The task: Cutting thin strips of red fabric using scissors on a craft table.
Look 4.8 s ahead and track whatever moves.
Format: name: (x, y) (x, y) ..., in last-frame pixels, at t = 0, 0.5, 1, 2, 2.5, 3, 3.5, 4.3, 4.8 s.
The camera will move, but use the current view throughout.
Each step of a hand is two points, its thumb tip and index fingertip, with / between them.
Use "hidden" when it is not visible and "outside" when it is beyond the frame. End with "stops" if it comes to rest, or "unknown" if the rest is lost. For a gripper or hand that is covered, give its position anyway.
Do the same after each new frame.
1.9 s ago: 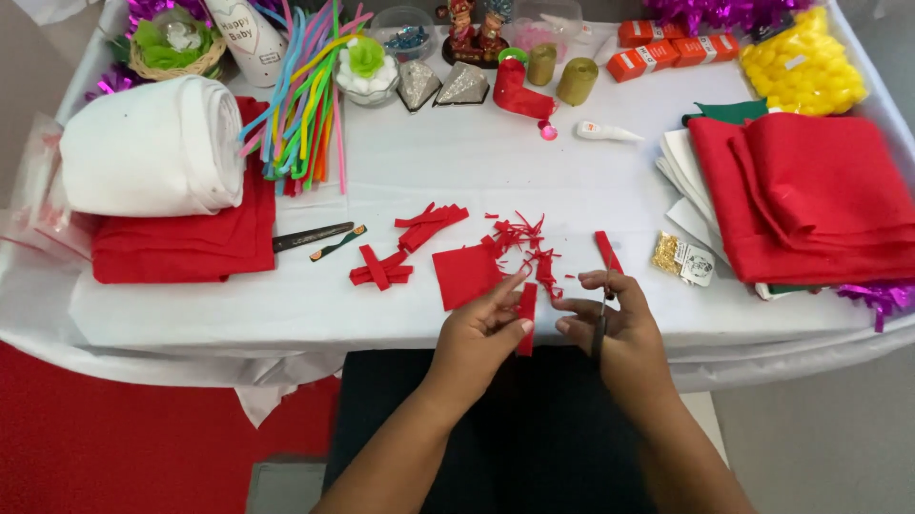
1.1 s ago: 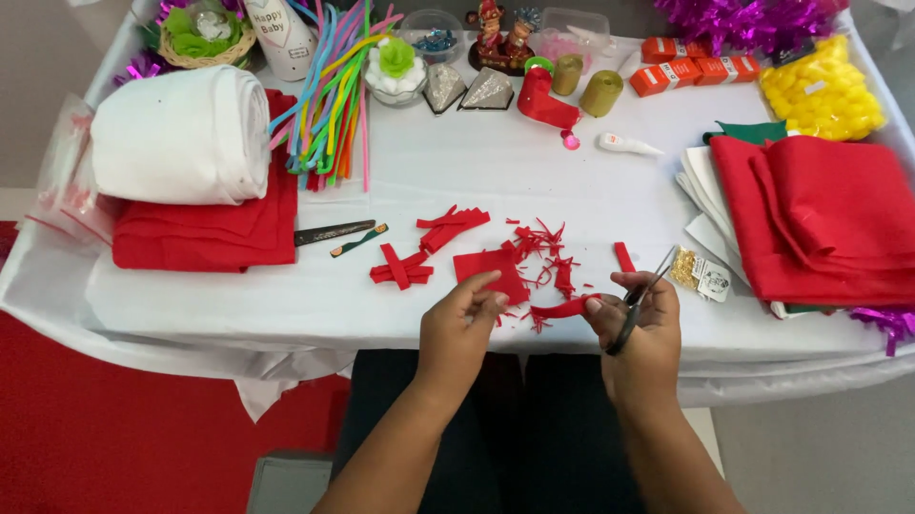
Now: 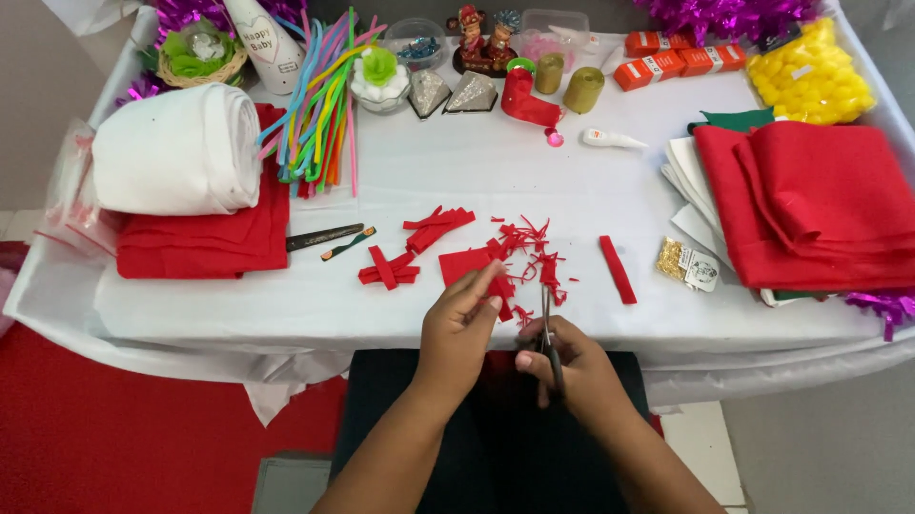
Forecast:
black-handled scissors: (548, 343) (538, 359) (540, 359) (545, 343) (543, 360) (542, 358) (542, 348) (544, 359) (576, 324)
thin red felt strip: (500, 283) (505, 288) (516, 306) (518, 306) (523, 314) (524, 314) (523, 315) (527, 317) (464, 272)
left hand: (495, 299)/(498, 259) (507, 309)/(504, 261) (520, 324)/(518, 270) (519, 321)/(523, 272) (520, 325)/(528, 275) (521, 327)/(530, 277) (521, 326)/(528, 275) (526, 327)/(533, 274) (471, 298)/(475, 251)
right hand: (515, 356)/(522, 343) (509, 379)/(520, 365) (510, 378)/(522, 363) (516, 361)/(530, 357) (509, 368)/(522, 361) (509, 368)/(529, 365) (512, 367)/(522, 358) (511, 367)/(532, 363) (545, 328)/(549, 323)

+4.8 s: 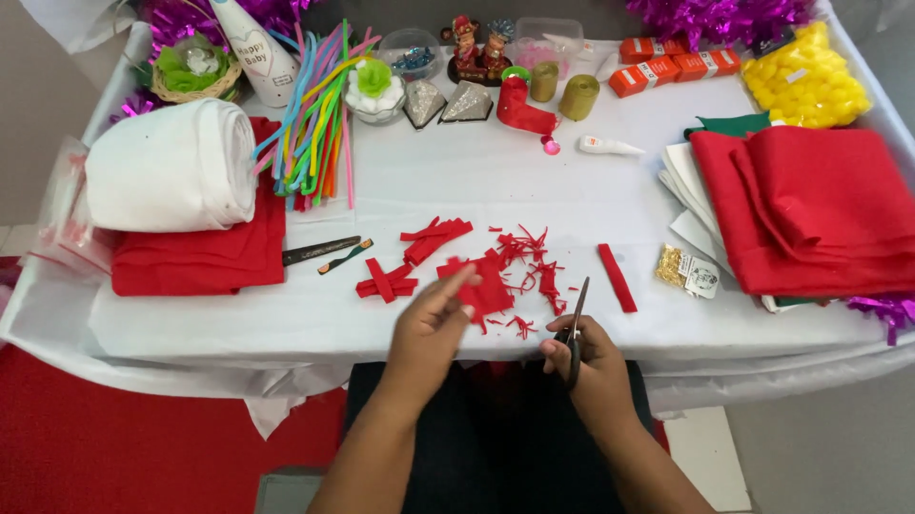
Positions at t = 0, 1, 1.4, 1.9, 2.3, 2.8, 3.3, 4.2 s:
black-handled scissors: (575, 334) (559, 356) (552, 356) (550, 357) (569, 343) (524, 306) (569, 279) (514, 301)
thin red felt strip: (460, 286) (370, 272) stops
small red felt square: (480, 287) (480, 287) (480, 287) (479, 289) (496, 293) (494, 297) (477, 286) (426, 268)
left hand: (468, 311)/(471, 264) (374, 281)/(360, 251) (366, 287)/(358, 242) (454, 285)/(461, 257) (468, 289)/(463, 265) (481, 305)/(480, 285) (461, 305)/(471, 276) (422, 292)/(399, 260)
right hand: (543, 339)/(548, 334) (527, 362)/(535, 350) (521, 365)/(531, 352) (520, 363)/(532, 355) (527, 351)/(549, 324) (508, 296)/(518, 285) (541, 290)/(562, 262) (476, 320)/(483, 275)

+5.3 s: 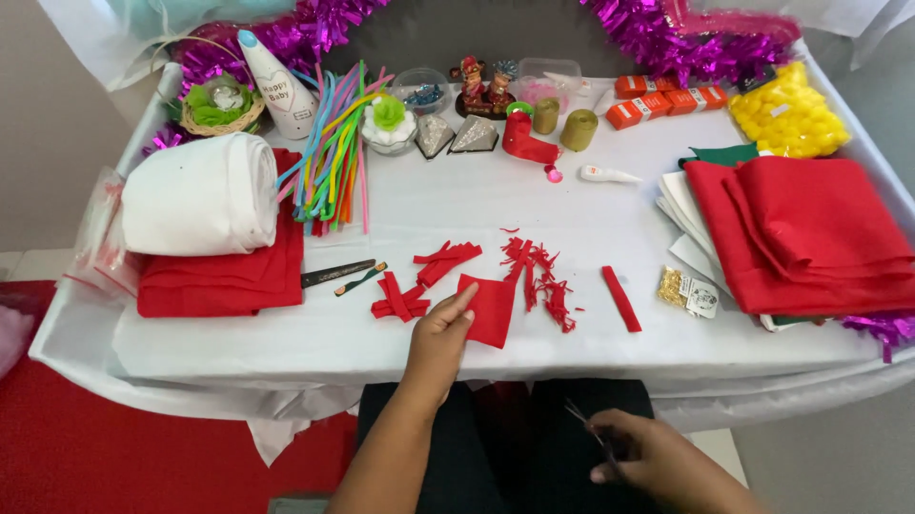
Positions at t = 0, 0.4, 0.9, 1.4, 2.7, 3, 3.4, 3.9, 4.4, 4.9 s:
black-handled scissors: (598, 437) (549, 378) (534, 379) (540, 380) (605, 337) (594, 335) (593, 346) (600, 339) (601, 344) (594, 336)
small red felt square: (485, 310) (502, 293) (512, 300) (514, 304) (546, 320) (536, 335) (538, 337) (539, 336) (540, 339) (532, 334)
left hand: (471, 313)/(474, 282) (490, 303)/(486, 273) (500, 322)/(502, 283) (504, 332)/(492, 279) (524, 345)/(531, 316) (499, 347)/(516, 308) (392, 285)/(385, 284) (397, 289)/(382, 281) (400, 292)/(375, 268) (390, 290)/(395, 289)
right hand: (599, 475)/(582, 431) (535, 403)/(529, 368) (520, 402)/(515, 367) (527, 402)/(520, 367) (568, 336)/(599, 316) (557, 349)/(586, 318) (557, 352)/(585, 321) (562, 348)/(588, 320) (562, 352)/(591, 323) (558, 345)/(587, 313)

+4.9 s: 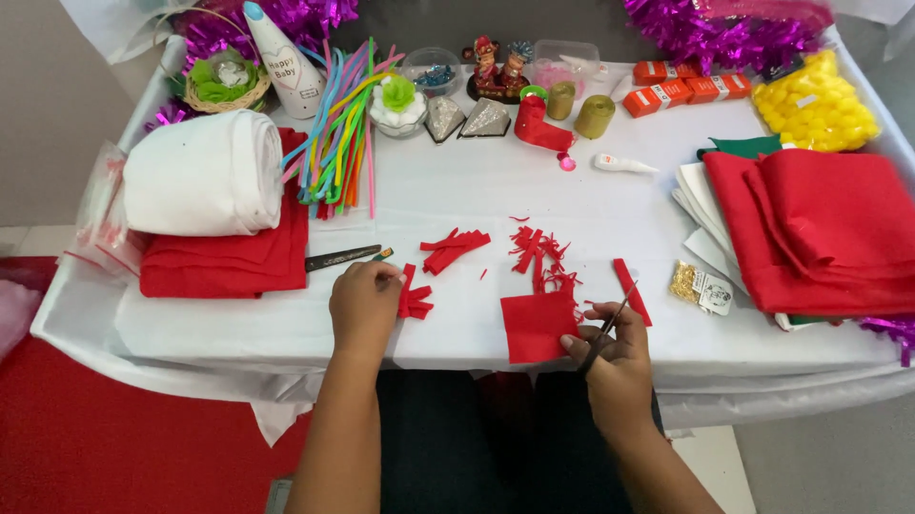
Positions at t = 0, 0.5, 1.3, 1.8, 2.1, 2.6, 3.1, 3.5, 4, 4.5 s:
black-handled scissors: (603, 331) (546, 323) (532, 310) stops
thin red felt strip: (383, 283) (382, 288) (379, 288) (380, 286) (470, 329) (465, 320) stops
small red felt square: (539, 327) (502, 308) (491, 315) stops
left hand: (395, 278)/(400, 277) (399, 285)/(394, 281) (383, 281)/(384, 280) (380, 293)/(378, 259) (463, 322)/(463, 292) (459, 311)/(455, 285) (457, 310)/(462, 296) (460, 313)/(460, 294) (454, 318)/(456, 297) (463, 324)/(457, 297)
right hand: (566, 339)/(597, 308) (521, 320)/(551, 287) (511, 323)/(533, 282) (511, 323)/(538, 278) (512, 322)/(539, 281) stops

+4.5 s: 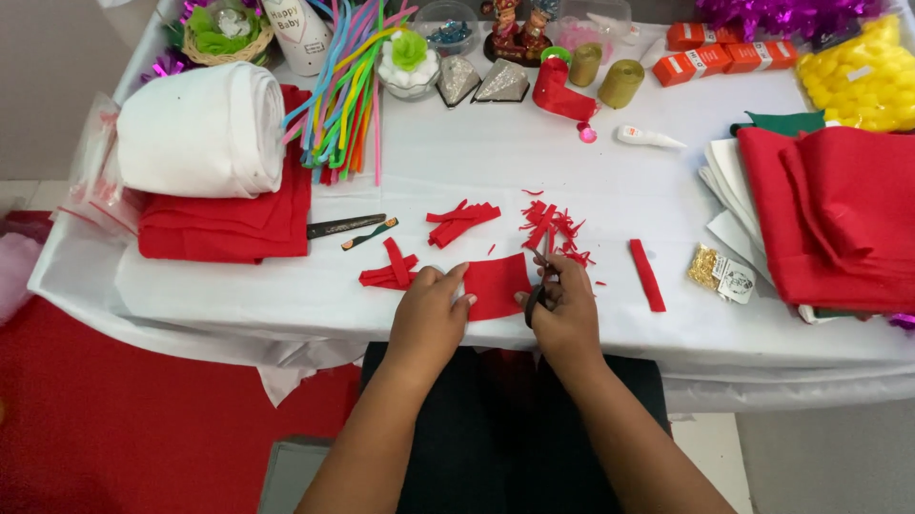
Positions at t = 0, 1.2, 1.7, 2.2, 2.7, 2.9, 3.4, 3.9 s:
left hand: (467, 295)/(463, 266) (467, 288)/(465, 265) (463, 284)/(466, 271) (481, 300)/(470, 264) (474, 300)/(472, 262) (447, 299)/(471, 271) (453, 296)/(474, 268) (463, 305)/(470, 278)

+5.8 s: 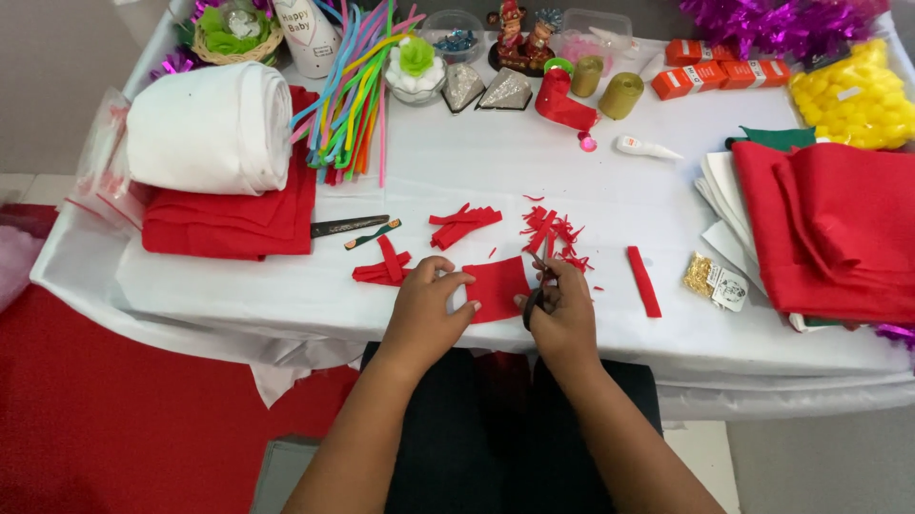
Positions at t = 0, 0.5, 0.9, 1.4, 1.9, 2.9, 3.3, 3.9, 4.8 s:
black-handled scissors: (538, 291) (539, 291) (551, 293) (590, 297) (542, 364) stops
thin red felt strip: (472, 293) (473, 294) (478, 293) (488, 300) (481, 281) (500, 287) (497, 288) (512, 299) (515, 319)
small red felt square: (497, 290) (499, 289) (505, 289) (519, 293) (512, 270) (530, 278) (527, 279) (543, 291) (535, 310)
left hand: (473, 305)/(471, 283) (477, 325)/(468, 275) (454, 297)/(466, 280) (493, 311)/(496, 276) (496, 303)/(488, 253) (516, 315)/(506, 260) (512, 315)/(502, 259) (525, 326)/(519, 270) (513, 320)/(518, 274)
right hand: (517, 300)/(544, 262) (516, 300)/(545, 262) (523, 298)/(553, 263) (543, 311)/(580, 269) (519, 397)/(518, 365) (513, 386)/(518, 367) (510, 388)/(515, 366) (515, 378)/(524, 359) (513, 381)/(510, 349)

